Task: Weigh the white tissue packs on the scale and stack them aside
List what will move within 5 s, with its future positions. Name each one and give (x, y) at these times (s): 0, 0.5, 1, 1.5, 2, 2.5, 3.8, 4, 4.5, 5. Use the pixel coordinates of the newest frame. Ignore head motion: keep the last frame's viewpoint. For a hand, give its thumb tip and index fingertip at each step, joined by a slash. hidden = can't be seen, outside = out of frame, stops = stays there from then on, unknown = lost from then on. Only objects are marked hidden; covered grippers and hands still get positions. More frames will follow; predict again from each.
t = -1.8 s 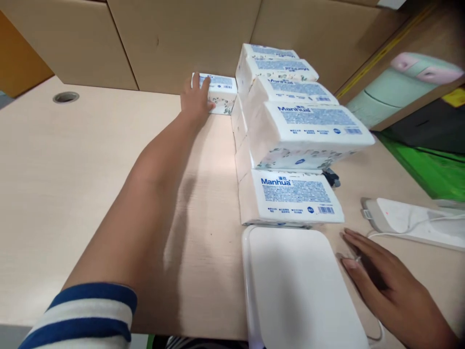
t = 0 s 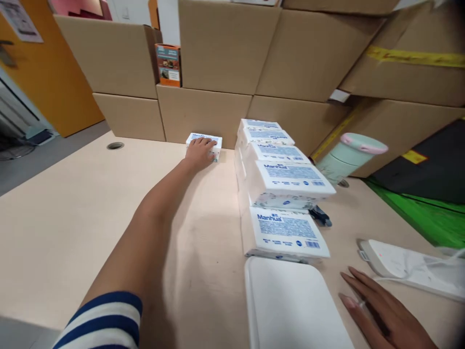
white Manhua tissue pack: (205, 146) (136, 160) (122, 159) (123, 151) (124, 161) stops
white Manhua tissue pack: (285, 235) (285, 235) (285, 235) (285, 235) (308, 232) (319, 297) (348, 342) (348, 342) (348, 342) outside
left hand: (215, 155)/(216, 144) (149, 166)/(150, 156) (144, 160)/(139, 152) (145, 152)/(145, 141) (321, 324)/(279, 211) unknown

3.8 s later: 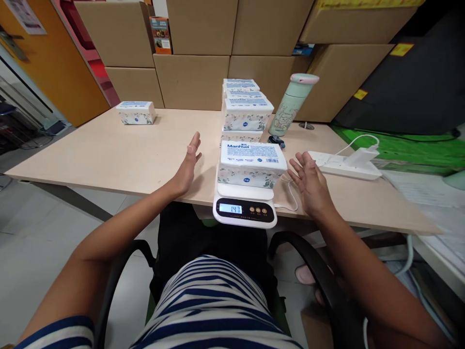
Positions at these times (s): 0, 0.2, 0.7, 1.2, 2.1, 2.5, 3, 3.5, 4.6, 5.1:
white Manhua tissue pack: (136, 112) (136, 112) (136, 112) (136, 112) (136, 112) (136, 112) (136, 112) (135, 122) (173, 119) (173, 114)
white Manhua tissue pack: (250, 163) (250, 163) (250, 163) (253, 162) (127, 108) (124, 102) (130, 103) (132, 104) (172, 102) (170, 94)
left hand: (188, 142)/(201, 127) (195, 146)/(206, 129) (200, 144)/(212, 129) (231, 170)/(223, 136) (122, 111)/(114, 97) (122, 104)/(118, 98) (124, 103)/(123, 102) (117, 99)/(126, 109) (164, 101)/(166, 105) (159, 85)/(146, 77)
right hand: (310, 159)/(299, 147) (310, 159)/(299, 146) (313, 160)/(301, 147) (271, 159)/(278, 135) (138, 115)/(139, 102) (134, 109)/(132, 97) (143, 118)/(138, 96) (148, 122)/(142, 98) (189, 115)/(182, 98) (193, 89)/(185, 74)

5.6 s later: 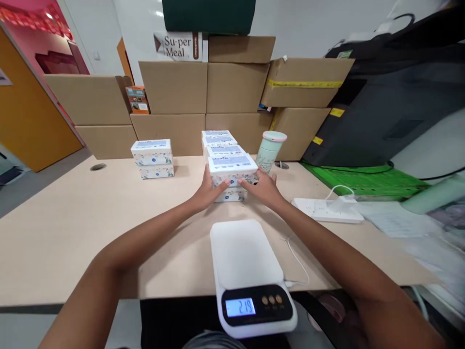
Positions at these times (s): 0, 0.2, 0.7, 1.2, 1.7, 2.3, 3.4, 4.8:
white Manhua tissue pack: (232, 170) (248, 185) (252, 228) (252, 228) (252, 228) (252, 228) (252, 228) (246, 228)
left hand: (233, 178)/(217, 155) (237, 213)/(221, 169) (196, 237)/(185, 219) (186, 246)/(176, 227) stops
right hand: (239, 178)/(243, 169) (257, 201)/(259, 186) (308, 242)/(307, 220) (322, 266)/(327, 242) (326, 276)/(338, 250) (328, 277)/(334, 250) (328, 277)/(337, 253) (259, 238)/(258, 205)

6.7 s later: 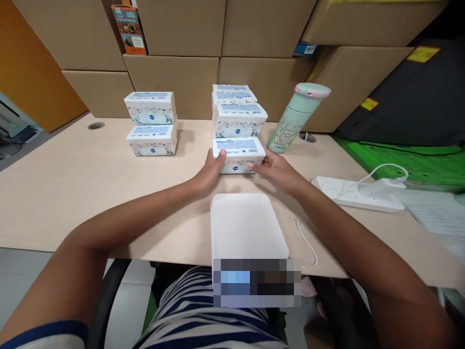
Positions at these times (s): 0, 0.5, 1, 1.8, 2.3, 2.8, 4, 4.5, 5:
white Manhua tissue pack: (238, 155) (251, 177) (252, 195) (257, 203) (257, 203) (257, 203) (257, 203) (254, 197) (239, 170)
white digital kitchen scale: (248, 244) (248, 244) (248, 244) (248, 244) (248, 244) (248, 244) (248, 244) (253, 250) (239, 209)
right hand: (246, 164)/(244, 147) (273, 192)/(278, 167) (289, 234)/(292, 166) (388, 183)/(328, 145) (375, 166)/(320, 145) (343, 174)/(305, 156) (313, 206)/(289, 165) (269, 236)/(280, 186) (247, 186)/(269, 140)

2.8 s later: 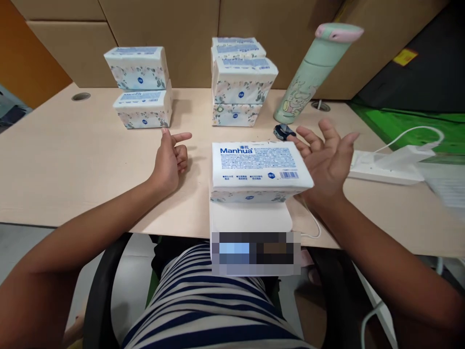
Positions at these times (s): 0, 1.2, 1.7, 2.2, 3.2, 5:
white Manhua tissue pack: (259, 171) (259, 171) (254, 170) (238, 139) (240, 142) (123, 87)
white digital kitchen scale: (252, 222) (252, 222) (251, 224) (238, 184) stops
left hand: (165, 114)/(191, 137) (202, 190)/(202, 129) unknown
right hand: (361, 136)/(315, 121) (323, 173)/(297, 129) (268, 209)/(284, 158) (246, 156)/(274, 105) (279, 147)/(308, 100) (143, 96)/(139, 61)

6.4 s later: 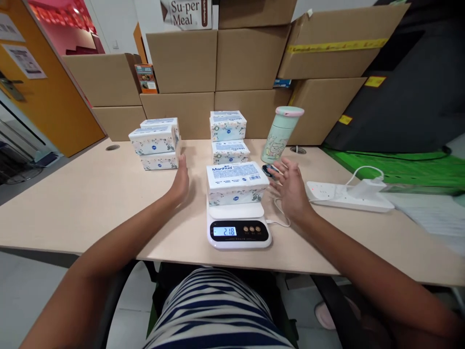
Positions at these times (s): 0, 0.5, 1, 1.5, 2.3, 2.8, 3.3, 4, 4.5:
white Manhua tissue pack: (236, 183) (236, 183) (236, 183) (236, 183) (236, 183) (236, 183) (238, 182) (152, 184) (156, 173)
left hand: (178, 151)/(186, 147) (187, 160)/(196, 153) (183, 158)/(195, 152) (186, 158)/(198, 153) (189, 158)/(200, 153) (188, 160)/(198, 152) (235, 202)/(208, 161) (144, 192)/(136, 170) (157, 183)/(152, 161)
right hand: (297, 158)/(279, 154) (310, 158)/(298, 155) (308, 160)/(297, 153) (303, 161)/(293, 155) (301, 162)/(291, 155) (301, 162)/(292, 156) (246, 201)/(262, 166) (167, 190)/(171, 177) (184, 161)/(187, 151)

